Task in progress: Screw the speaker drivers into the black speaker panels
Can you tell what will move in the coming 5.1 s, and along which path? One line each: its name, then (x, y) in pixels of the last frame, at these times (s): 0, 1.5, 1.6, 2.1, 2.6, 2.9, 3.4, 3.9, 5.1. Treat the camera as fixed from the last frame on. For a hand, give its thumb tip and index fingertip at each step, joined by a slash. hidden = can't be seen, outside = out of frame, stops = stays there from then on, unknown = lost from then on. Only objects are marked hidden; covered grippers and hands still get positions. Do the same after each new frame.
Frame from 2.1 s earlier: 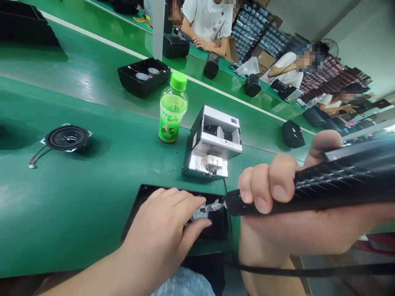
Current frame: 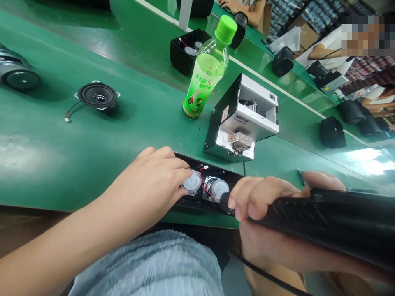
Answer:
black electric screwdriver: hidden outside outside outside outside outside outside (351, 120) (305, 125)
left hand: (186, 189)/(191, 181) (182, 188)/(194, 179) (182, 187)/(196, 176) (181, 187)/(195, 176) (182, 188)/(194, 174) (182, 189)/(194, 176) (181, 188)/(192, 178) (187, 181)/(191, 181) (184, 186)/(192, 178)

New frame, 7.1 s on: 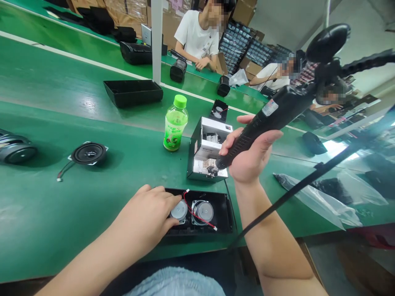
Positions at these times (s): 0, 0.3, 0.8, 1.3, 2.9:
black electric screwdriver: (268, 119) (262, 123) (275, 207) (240, 210) (246, 243)
left hand: (174, 218)/(180, 203) (174, 219)/(180, 203) (174, 219)/(181, 212) (178, 220)/(180, 216) (170, 219)/(179, 212)
right hand: (284, 129)/(239, 121) (283, 131)/(242, 118) (365, 212)/(273, 171) (273, 204)/(236, 185) (209, 236)/(189, 220)

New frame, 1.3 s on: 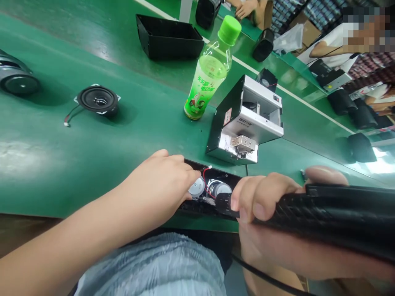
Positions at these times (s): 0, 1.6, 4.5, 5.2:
black electric screwdriver: (318, 214) (309, 260) (312, 145) hidden
black speaker panel with two drivers: (205, 189) (203, 187) (212, 194) (216, 198)
left hand: (190, 194)/(192, 190) (181, 191)/(192, 186) (201, 206)/(204, 211) (194, 208)/(204, 216)
right hand: outside/(324, 174) (252, 237)/(215, 203) unknown

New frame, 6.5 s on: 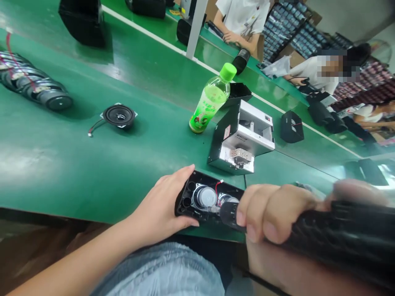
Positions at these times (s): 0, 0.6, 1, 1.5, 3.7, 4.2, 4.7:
black electric screwdriver: hidden hidden hidden hidden (316, 172) (295, 159) (300, 171)
black speaker panel with two drivers: (213, 201) (207, 200) (207, 199) (201, 200) (222, 67) stops
black speaker panel: (83, 21) (83, 21) (83, 21) (83, 21) outside (173, 202) (211, 202)
left hand: (194, 220)/(196, 165) (200, 225)/(197, 167) (199, 224)/(197, 165) (195, 221)/(197, 165) (163, 6)/outside (126, 234)/(152, 171) (163, 215)/(199, 170)
right hand: (366, 257)/(317, 200) (340, 246)/(262, 183) (312, 230)/(246, 185) outside/(220, 214) (333, 181)/(291, 162) (281, 159)/(284, 157) (293, 236)/(311, 216)

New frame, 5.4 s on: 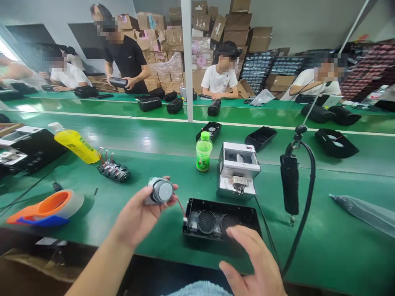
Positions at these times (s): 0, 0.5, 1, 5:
speaker driver with red wire: (160, 192) (240, 270) (237, 224) (230, 223)
left hand: (157, 181)/(169, 180) outside/(242, 276) (196, 270)/(196, 236) unknown
right hand: (225, 262)/(231, 233) (252, 282)/(229, 240) (240, 231)/(229, 212) (228, 213)/(229, 219)

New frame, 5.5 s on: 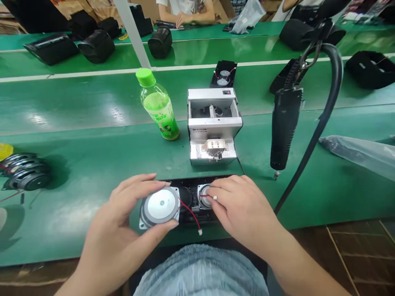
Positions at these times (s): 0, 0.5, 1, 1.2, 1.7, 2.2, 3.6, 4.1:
speaker driver with red wire: (160, 207) (175, 202) (182, 199) (183, 199) (184, 201) hidden (183, 198) (183, 198)
left hand: (173, 216)/(163, 187) (182, 207)/(176, 191) (172, 209)/(180, 196) (172, 207)/(183, 196) (163, 213)/(183, 205) unknown
right hand: (213, 196)/(208, 199) (215, 197)/(210, 202) (211, 203)/(211, 202) (214, 207)/(209, 199) (217, 209)/(206, 198) (218, 210)/(205, 199) (293, 155)/(314, 130) unknown

